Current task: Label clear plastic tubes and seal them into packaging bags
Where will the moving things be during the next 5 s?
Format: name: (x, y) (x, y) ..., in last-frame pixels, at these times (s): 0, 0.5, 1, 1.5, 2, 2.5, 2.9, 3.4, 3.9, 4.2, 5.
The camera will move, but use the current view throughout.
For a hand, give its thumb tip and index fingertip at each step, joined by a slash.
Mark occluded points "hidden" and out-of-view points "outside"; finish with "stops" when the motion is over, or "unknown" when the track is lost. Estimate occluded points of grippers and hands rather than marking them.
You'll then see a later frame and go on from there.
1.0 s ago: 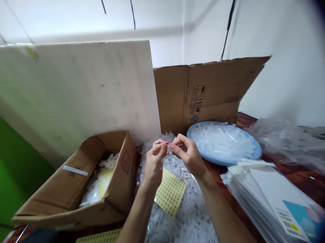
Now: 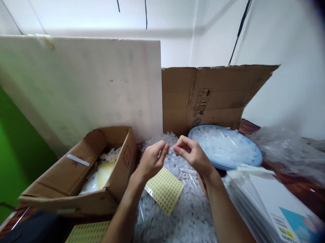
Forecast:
clear plastic tube: (172, 148) (172, 147) (180, 143) (179, 143) (173, 144) (173, 142) (172, 146) (193, 131) (213, 125) (209, 129) (181, 138)
clear packaging bag with printed card: hidden hidden hidden hidden hidden hidden hidden hidden hidden (197, 162) (142, 158)
left hand: (169, 147)/(165, 157) (170, 143)/(167, 155) (166, 158)/(168, 157) (169, 146)/(169, 144) (171, 147)/(173, 143) (170, 145)/(170, 143) (167, 146)/(167, 147) (226, 171)/(219, 182) unknown
right hand: (172, 148)/(177, 152) (171, 147)/(176, 152) (178, 145)/(176, 142) (177, 146)/(178, 142) (178, 141)/(180, 140) (179, 139)/(179, 142) (175, 141)/(175, 145) (192, 133)/(190, 128) (211, 126)/(208, 118) (209, 127)/(216, 124) (178, 147)/(173, 141)

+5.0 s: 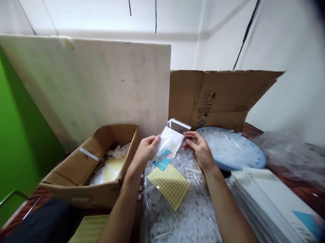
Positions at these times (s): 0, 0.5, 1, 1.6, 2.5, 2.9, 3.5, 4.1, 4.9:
clear plastic tube: (188, 137) (189, 142) (190, 146) (188, 157) (190, 143) stops
yellow sticker sheet: (170, 185) (170, 185) (172, 190) (172, 161) (180, 164) (177, 161) (180, 160) (182, 158) (180, 156)
clear packaging bag with printed card: (169, 145) (165, 156) (161, 163) stops
left hand: (163, 137)/(163, 145) (160, 149)/(161, 149) (189, 199)/(186, 180) (195, 174)/(201, 175) (175, 142)/(177, 142) (173, 141)/(177, 140) (173, 140)/(176, 141) (173, 140)/(175, 142) (175, 140)/(176, 144)
right hand: (185, 145)/(180, 139) (186, 172)/(184, 170) (189, 146)/(188, 142) (184, 148)/(185, 155) (176, 143)/(175, 145) (176, 141)/(173, 142) stops

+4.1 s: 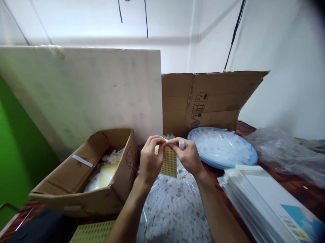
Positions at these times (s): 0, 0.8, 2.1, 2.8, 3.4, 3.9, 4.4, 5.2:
clear plastic tube: (181, 144) (181, 144) (181, 145) (189, 142) (186, 141) hidden hidden hidden
yellow sticker sheet: (169, 161) (168, 159) (166, 168) (166, 212) stops
clear packaging bag with printed card: (150, 167) (150, 167) (150, 167) (157, 163) (172, 156) (168, 159) (163, 155) (174, 161)
left hand: (165, 143)/(167, 144) (166, 143)/(167, 146) (163, 146)/(161, 150) (157, 166)/(152, 161) (174, 165)/(172, 151) (169, 166)/(168, 154) (168, 166)/(164, 149) (171, 149)/(177, 143)
right hand: (168, 143)/(165, 145) (168, 143)/(165, 143) (174, 146)/(168, 148) (188, 133)/(184, 136) (191, 135)/(191, 134) (193, 138)/(169, 153) (190, 135)/(170, 146) (176, 135)/(172, 138)

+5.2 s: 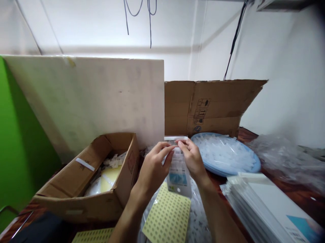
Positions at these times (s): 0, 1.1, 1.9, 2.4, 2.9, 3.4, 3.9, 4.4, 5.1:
clear packaging bag with printed card: (177, 166) (174, 173) (187, 169) (184, 167) (173, 151) (169, 159) (169, 142) (167, 129) (168, 128)
white adhesive backing strip: (176, 138) hidden (141, 148) (91, 172) hidden hidden hidden hidden hidden
left hand: (173, 154)/(179, 148) (166, 153)/(169, 155) (131, 147)/(131, 148) (95, 153)/(94, 156) (179, 159)/(178, 143) (164, 147)/(166, 147) (160, 143)/(159, 143) (161, 144)/(160, 143) (160, 145)/(161, 146)
right hand: (179, 140)/(174, 143) (168, 155)/(164, 162) (186, 140)/(182, 143) (181, 143)/(177, 147) (177, 140)/(171, 138) (176, 142)/(174, 144) (178, 143)/(176, 143) (182, 144)/(182, 145) (182, 143)/(184, 145)

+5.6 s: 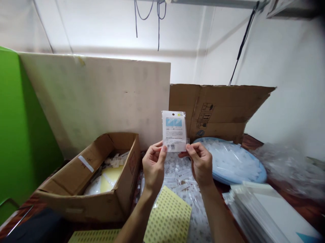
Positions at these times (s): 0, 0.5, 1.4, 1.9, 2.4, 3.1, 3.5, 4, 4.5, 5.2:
clear packaging bag with printed card: (174, 132) (177, 135) (183, 135) (179, 134) (172, 138) (200, 147) hidden hidden hidden hidden
clear plastic tube: hidden hidden hidden hidden hidden hidden hidden (213, 158) (195, 153) (181, 159)
clear plastic tube cap: hidden hidden hidden hidden hidden hidden hidden hidden (184, 182) (165, 156)
left hand: (166, 147)/(165, 152) (169, 149)/(168, 153) (172, 150)/(170, 156) (177, 152)/(157, 135) (171, 153)/(165, 149) (168, 146)/(172, 158) (174, 153)/(176, 163) (183, 191)/(186, 187) (185, 187)/(188, 184) (180, 159)/(177, 161)
right hand: (187, 145)/(188, 150) (190, 142)/(187, 153) (192, 145)/(192, 149) (184, 147)/(185, 151) (179, 152)/(181, 156) (193, 145)/(189, 141) (218, 150)/(215, 151) (209, 158)/(208, 157) (192, 152)/(187, 147) (181, 159)/(184, 161)

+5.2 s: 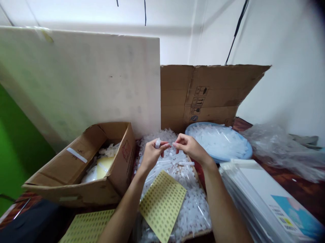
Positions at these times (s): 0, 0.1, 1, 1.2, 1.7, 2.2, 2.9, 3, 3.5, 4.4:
clear plastic tube: (174, 144) (172, 144) (176, 137) (177, 136) (179, 137) (170, 139) (163, 139) (162, 139) (158, 138) (190, 133)
clear plastic tube cap: (158, 143) (158, 143) (169, 149) (167, 148) (162, 144) (154, 138) (142, 139) (140, 139) (138, 140) hidden
left hand: (172, 144)/(169, 147) (171, 143)/(169, 145) (173, 151)/(171, 154) (172, 162)/(171, 157) (168, 146)/(168, 146) (166, 136)/(165, 136) (159, 134)/(156, 131) (156, 133)/(153, 132) (153, 134)/(152, 129) (173, 175)/(172, 170)
right hand: (173, 144)/(176, 146) (171, 143)/(175, 147) (174, 135)/(178, 140) (177, 134)/(181, 138) (175, 138)/(175, 135) (167, 137)/(170, 136) (166, 136)/(166, 138) (161, 140)/(163, 138) (162, 137)/(162, 148) (188, 131)/(189, 130)

